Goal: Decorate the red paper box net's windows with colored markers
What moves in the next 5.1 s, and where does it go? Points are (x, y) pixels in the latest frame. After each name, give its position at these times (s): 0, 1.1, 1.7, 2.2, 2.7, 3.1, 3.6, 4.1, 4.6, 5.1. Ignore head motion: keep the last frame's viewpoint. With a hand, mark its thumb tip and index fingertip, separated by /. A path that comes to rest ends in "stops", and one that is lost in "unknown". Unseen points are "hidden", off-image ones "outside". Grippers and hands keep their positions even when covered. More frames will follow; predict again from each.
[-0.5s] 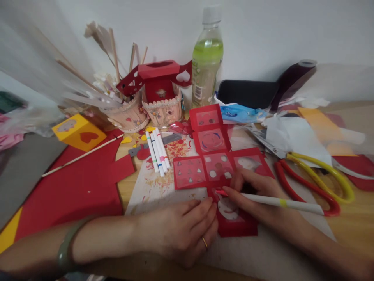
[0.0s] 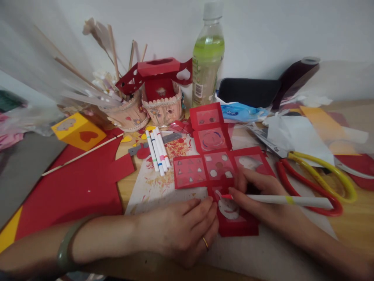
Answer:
white dual-tip marker, pink and yellow: (276, 200) (275, 199) (277, 199) (273, 199) (271, 201) (272, 201) (283, 190) (293, 204) (294, 206) (299, 209)
right hand: (228, 187)/(242, 198) (229, 186)/(245, 198) (230, 186)/(246, 198) (227, 185)/(241, 197) (225, 187)/(239, 197) (226, 186)/(240, 197) (230, 178)/(250, 193) (242, 191)/(259, 202) (240, 191)/(255, 200) (242, 192)/(259, 203)

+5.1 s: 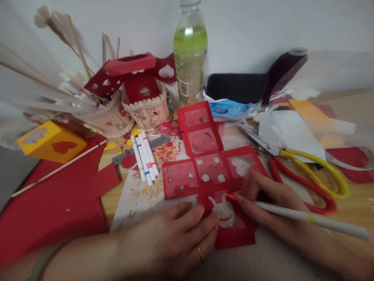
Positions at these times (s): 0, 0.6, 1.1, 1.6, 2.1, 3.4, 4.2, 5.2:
white dual-tip marker, pink and yellow: (295, 215) (297, 219) (294, 219) (292, 217) (290, 215) (289, 213) (285, 220) (280, 172)
left hand: (204, 247)/(217, 230) (206, 244)/(218, 229) (202, 243)/(216, 232) (201, 242)/(215, 232) (203, 241)/(215, 233) (201, 240)/(215, 233) (201, 239)/(217, 232) (176, 173)/(178, 170)
right hand: (235, 197)/(253, 208) (235, 200)/(254, 212) (235, 198)/(254, 212) (236, 196)/(253, 209) (234, 197)/(251, 210) (236, 193)/(254, 208) (233, 203)/(252, 216) (253, 159)/(259, 147)

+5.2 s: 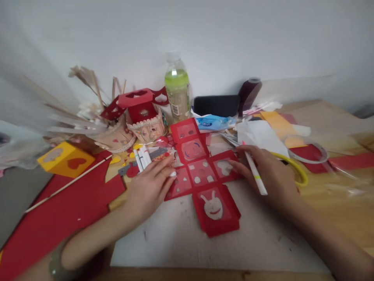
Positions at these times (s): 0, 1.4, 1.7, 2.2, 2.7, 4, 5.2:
red paper box net with cut-out windows: (202, 173) (218, 194) hidden hidden hidden (205, 178) (205, 178)
white dual-tip marker, pink and yellow: (254, 169) hidden hidden hidden hidden hidden outside

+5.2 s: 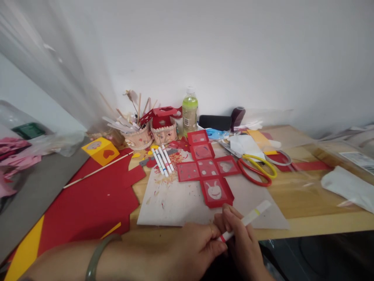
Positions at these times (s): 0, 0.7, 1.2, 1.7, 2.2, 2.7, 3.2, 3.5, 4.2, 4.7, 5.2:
white dual-tip marker, pink and yellow: (245, 221) (276, 248) (253, 206) (238, 180) (228, 161) (226, 167) stops
left hand: (223, 242)/(222, 257) (244, 267)/(224, 243) (230, 280)/(213, 265) (207, 225)/(196, 215) (205, 192)/(206, 188) stops
right hand: (225, 208)/(228, 232) (250, 230)/(254, 253) unknown

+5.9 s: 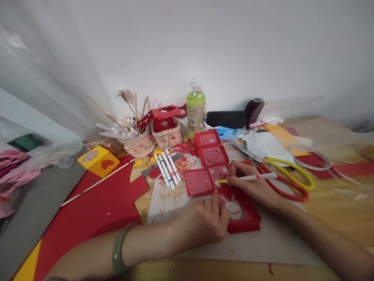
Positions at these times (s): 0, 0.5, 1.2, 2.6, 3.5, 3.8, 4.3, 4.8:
white dual-tip marker, pink and yellow: (247, 178) (245, 179) (245, 180) (256, 172) (250, 180) (248, 179) stops
right hand: (226, 177)/(237, 180) (223, 178)/(234, 182) (224, 179)/(235, 182) (230, 165)/(243, 173) (226, 178)/(241, 182) (225, 175)/(238, 181) (224, 179)/(236, 183) (223, 178)/(235, 182)

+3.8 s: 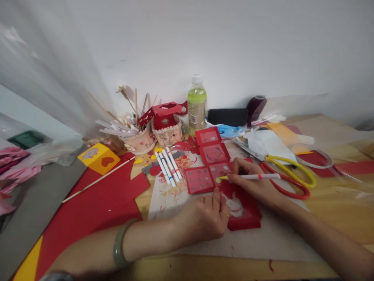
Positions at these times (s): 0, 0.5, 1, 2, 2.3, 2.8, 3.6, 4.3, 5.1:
white dual-tip marker, pink and yellow: (250, 177) (248, 179) (248, 178) (252, 176) (255, 171) (234, 177) (234, 179) stops
left hand: (224, 210)/(220, 202) (223, 209)/(220, 202) (224, 209)/(221, 202) (224, 209)/(221, 201) (225, 209)/(222, 201) (220, 214)/(219, 202) stops
right hand: (227, 173)/(240, 178) (225, 176)/(237, 180) (224, 176)/(236, 180) (228, 175)/(241, 179) (229, 165)/(242, 174) (218, 175)/(225, 178) stops

